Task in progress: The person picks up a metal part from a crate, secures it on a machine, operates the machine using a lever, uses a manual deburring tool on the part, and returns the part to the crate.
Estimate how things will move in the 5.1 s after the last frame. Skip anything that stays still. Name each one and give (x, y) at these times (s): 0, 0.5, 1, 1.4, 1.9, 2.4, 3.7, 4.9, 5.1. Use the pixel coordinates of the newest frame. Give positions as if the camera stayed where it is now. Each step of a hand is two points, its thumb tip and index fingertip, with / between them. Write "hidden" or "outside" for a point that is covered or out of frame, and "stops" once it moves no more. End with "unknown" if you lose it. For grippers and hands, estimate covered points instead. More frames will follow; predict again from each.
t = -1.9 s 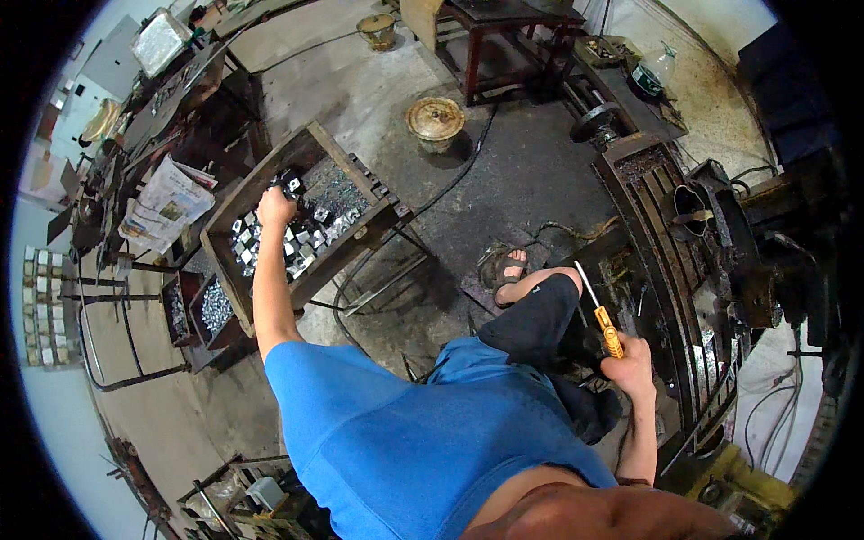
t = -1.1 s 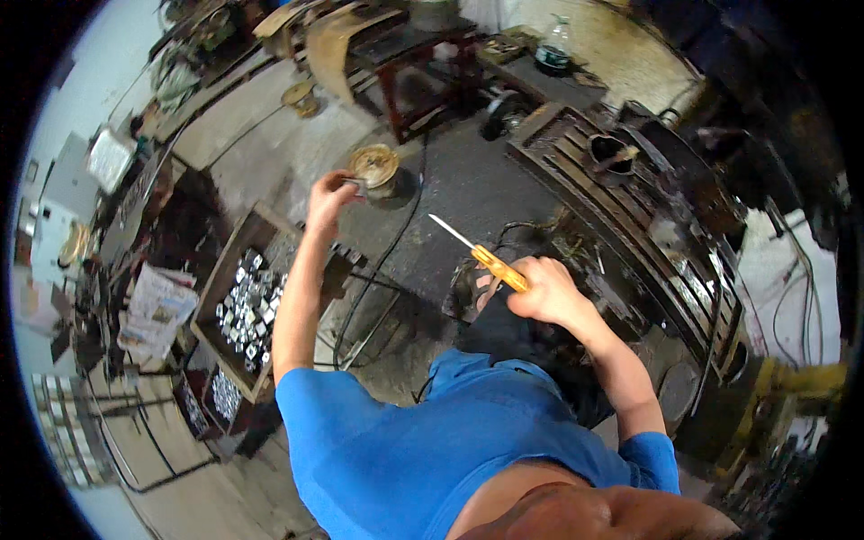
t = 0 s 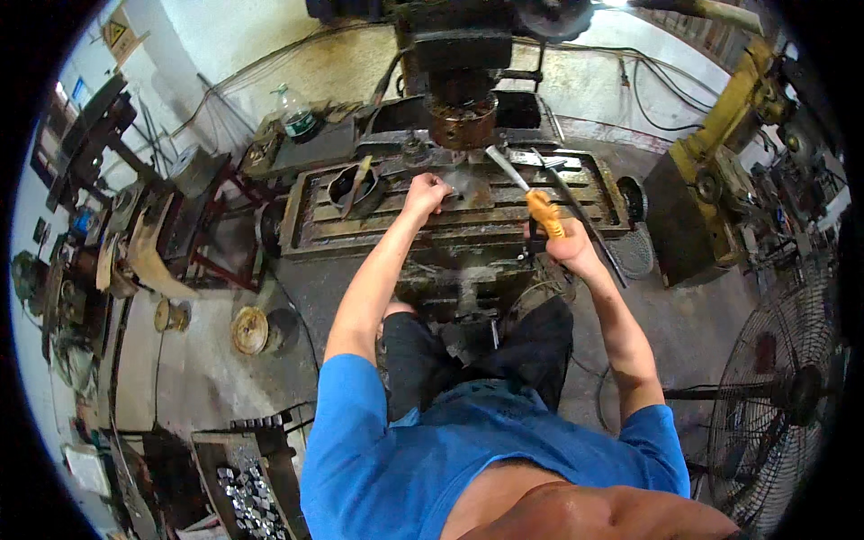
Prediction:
yellow air gun with metal nozzle: (540, 208) (529, 246) stops
small square metal block: (443, 190) (446, 193) (464, 170) (459, 166) stops
long machine feed lever: (702, 11) (702, 11) (702, 11) (702, 11) (674, 74) (659, 84) (667, 83) (672, 78) (663, 82)
left hand: (448, 190)/(443, 193) (446, 199)/(444, 187) (465, 178)/(463, 171) (460, 172)/(453, 158) (458, 173)/(448, 165) stops
right hand: (545, 245)/(534, 237) (535, 261)/(537, 248) (573, 278)/(570, 258) (719, 85)/(721, 51) (746, 137)/(730, 103) (732, 158)/(721, 142) (726, 154)/(719, 137) (735, 141)/(724, 118) (724, 145)/(717, 128)

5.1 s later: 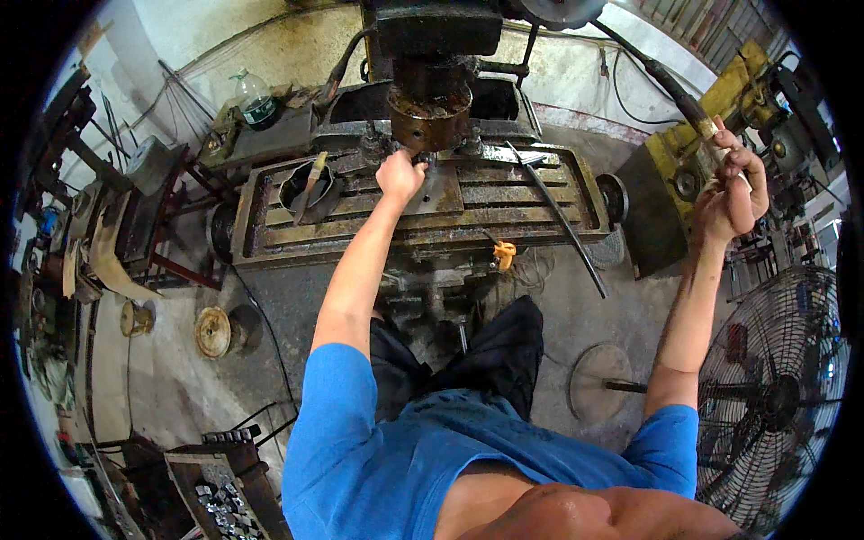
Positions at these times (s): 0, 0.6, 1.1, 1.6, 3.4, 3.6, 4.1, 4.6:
yellow air gun with metal nozzle: (504, 252) (504, 252) (504, 252) (504, 252) (504, 252) (504, 252) (501, 247) (468, 209)
small square metal block: hidden hidden hidden hidden (163, 453) (161, 405) (199, 361) (212, 357)
long machine feed lever: (672, 86) (664, 92) (657, 93) (651, 106) (708, 36) (730, 37) (730, 37) hidden
left hand: (424, 165)/(413, 158) (429, 166)/(417, 158) (398, 190)/(394, 175) (253, 294)/(252, 280) (154, 455)/(155, 449) (152, 411)/(153, 401) (185, 364)/(188, 360) (202, 362)/(204, 355)
right hand: (738, 170)/(733, 151) (724, 191)/(722, 172) (708, 202)/(708, 177) (691, 207)/(690, 185) unknown

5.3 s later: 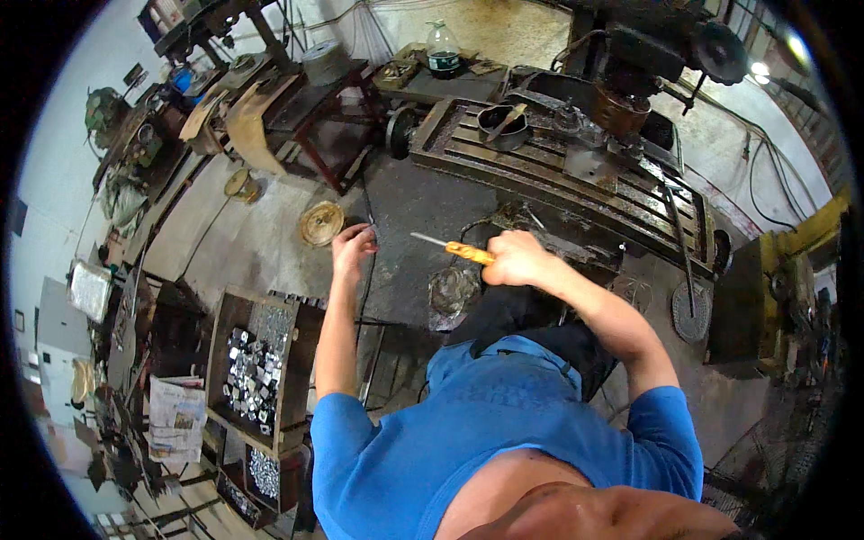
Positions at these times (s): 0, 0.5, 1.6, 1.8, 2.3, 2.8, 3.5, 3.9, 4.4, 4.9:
yellow air gun with metal nozzle: (466, 251) (452, 257) (568, 308) (530, 298) (531, 281) (631, 183) (638, 204) (625, 245) stops
small square metal block: (369, 232) (382, 237) (400, 266) (435, 284) (466, 261) (572, 163) (585, 154) (595, 150) stops
left hand: (368, 233)/(368, 225) (369, 236)/(382, 233) (401, 249)/(401, 258) (438, 268)/(437, 271) (474, 244)/(470, 251) (578, 166)/(564, 164) (583, 163)/(583, 153) (593, 157)/(590, 146) (588, 155)/(582, 142) (592, 155)/(580, 146)
right hand: (496, 274)/(501, 261) (483, 280)/(488, 272) (588, 316)/(591, 307) (563, 312)/(568, 304) (564, 302)/(567, 292) (637, 209)/(641, 211) (637, 229)/(633, 228) (624, 258)/(624, 256) (789, 187)/(792, 154) (819, 221)/(819, 205)

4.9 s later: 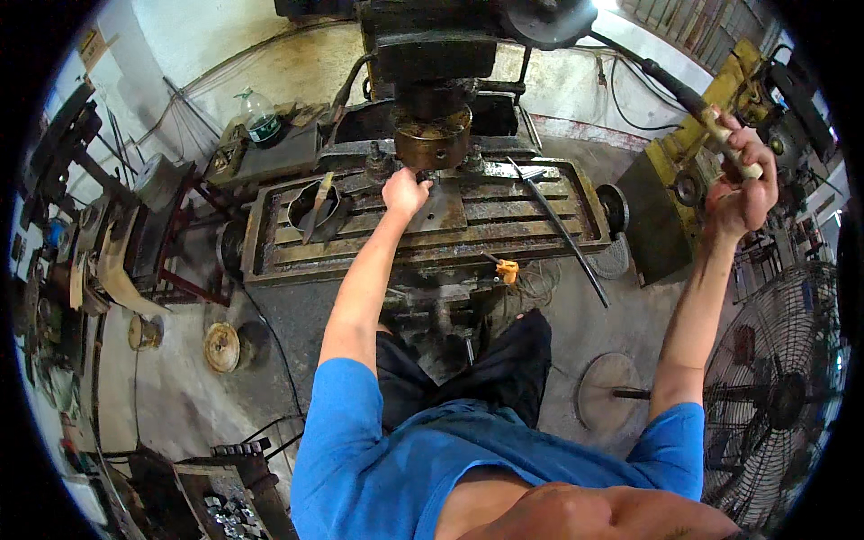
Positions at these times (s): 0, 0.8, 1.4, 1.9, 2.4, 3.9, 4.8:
long machine feed lever: (671, 84) (674, 91) (663, 114) (668, 112) (665, 116) (653, 139) (708, 139)
small oil brush: (319, 204) (319, 204) (319, 204) (319, 200) hidden (427, 198) (426, 193)
left hand: (431, 184)/(415, 179) (432, 184)/(417, 181) (425, 183)/(410, 177) (317, 227)/(307, 209) (388, 181)/(386, 178) (405, 203)/(404, 205) (401, 204)/(402, 205)
right hand: (748, 178)/(745, 155) (746, 172)/(742, 158) (708, 201)/(712, 190) (709, 192)/(712, 183) (706, 199)/(711, 191) (673, 216)/(672, 215) (709, 193)/(711, 189)

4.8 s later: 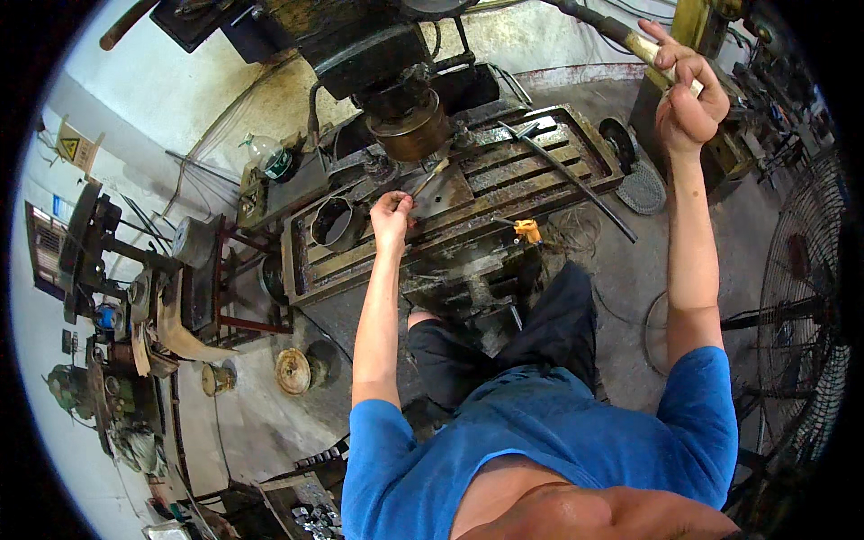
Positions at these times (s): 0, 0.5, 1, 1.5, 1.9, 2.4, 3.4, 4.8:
yellow air gun with metal nozzle: (527, 231) (527, 231) (527, 231) (530, 226) (553, 216) (464, 189) (393, 377) (396, 370)
long machine feed lever: (605, 24) hidden hidden hidden outside outside hidden hidden
small oil brush: (428, 180) (424, 169) (385, 196) (333, 210) (334, 218) stops
left hand: (409, 197)/(410, 197) (409, 186)/(410, 186) (368, 218)/(366, 217) (346, 230)/(337, 223) (299, 294)/(289, 283) (308, 345)/(303, 339) (310, 420)/(299, 409) (314, 503)/(312, 502)

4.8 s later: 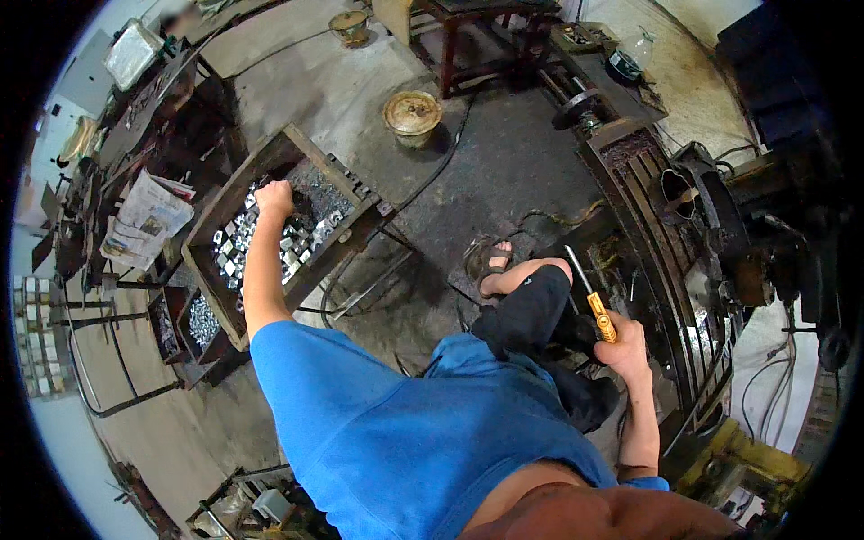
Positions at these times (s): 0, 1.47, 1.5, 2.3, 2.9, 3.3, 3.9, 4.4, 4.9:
yellow air gun with metal nozzle: (599, 315) (536, 276) (542, 273) (581, 307) (700, 347) (706, 351) (711, 360) (669, 353) (680, 374)
small square metal block: hidden (485, 214) (486, 214) (527, 243) (658, 276) (697, 280) (698, 277) (707, 274) (704, 268)
left hand: (286, 197)/(285, 193) (481, 191)/(490, 200) (484, 193)/(491, 200) (528, 252)/(563, 237) (660, 288)/(668, 277) (697, 289)/(702, 277) (692, 280)/(698, 276) (700, 280)/(705, 269) (699, 274)/(706, 260)
right hand: (603, 344)/(604, 320) (547, 314)/(556, 303) (549, 314)/(557, 303) (595, 347)/(595, 348) (681, 367)/(682, 365) (687, 374)/(686, 374) (690, 380)/(688, 371) (658, 365)/(659, 360) (755, 422)/(768, 413)

